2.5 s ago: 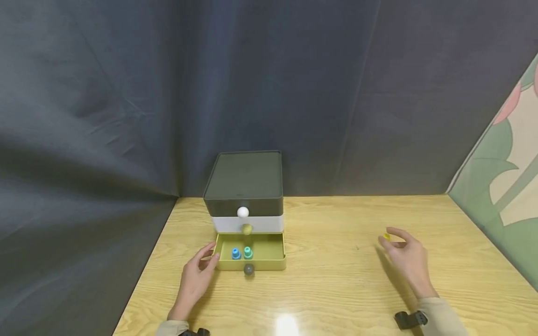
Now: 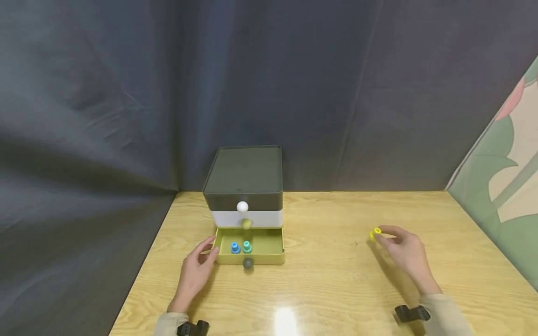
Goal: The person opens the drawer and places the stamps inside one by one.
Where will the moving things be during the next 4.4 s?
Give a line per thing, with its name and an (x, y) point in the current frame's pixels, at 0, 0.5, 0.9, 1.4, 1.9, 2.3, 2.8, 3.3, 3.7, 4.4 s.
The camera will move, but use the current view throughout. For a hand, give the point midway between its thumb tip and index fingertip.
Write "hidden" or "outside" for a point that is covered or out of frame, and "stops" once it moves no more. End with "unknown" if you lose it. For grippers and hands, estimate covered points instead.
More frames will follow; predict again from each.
yellow stamp: (375, 233) (368, 235) (360, 236) (350, 237) (336, 239) (315, 238) (297, 238) (285, 237) (278, 237) (268, 239)
right hand: (383, 232) (375, 234) (368, 235) (358, 236) (343, 237) (323, 237) (305, 238) (293, 237) (285, 237) (274, 240)

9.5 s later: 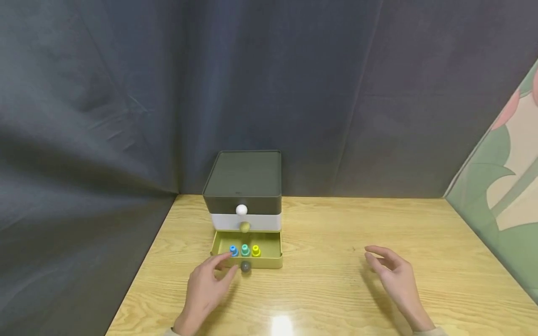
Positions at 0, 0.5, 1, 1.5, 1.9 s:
left hand: (241, 261) (252, 267) (253, 267) (253, 261) (254, 256)

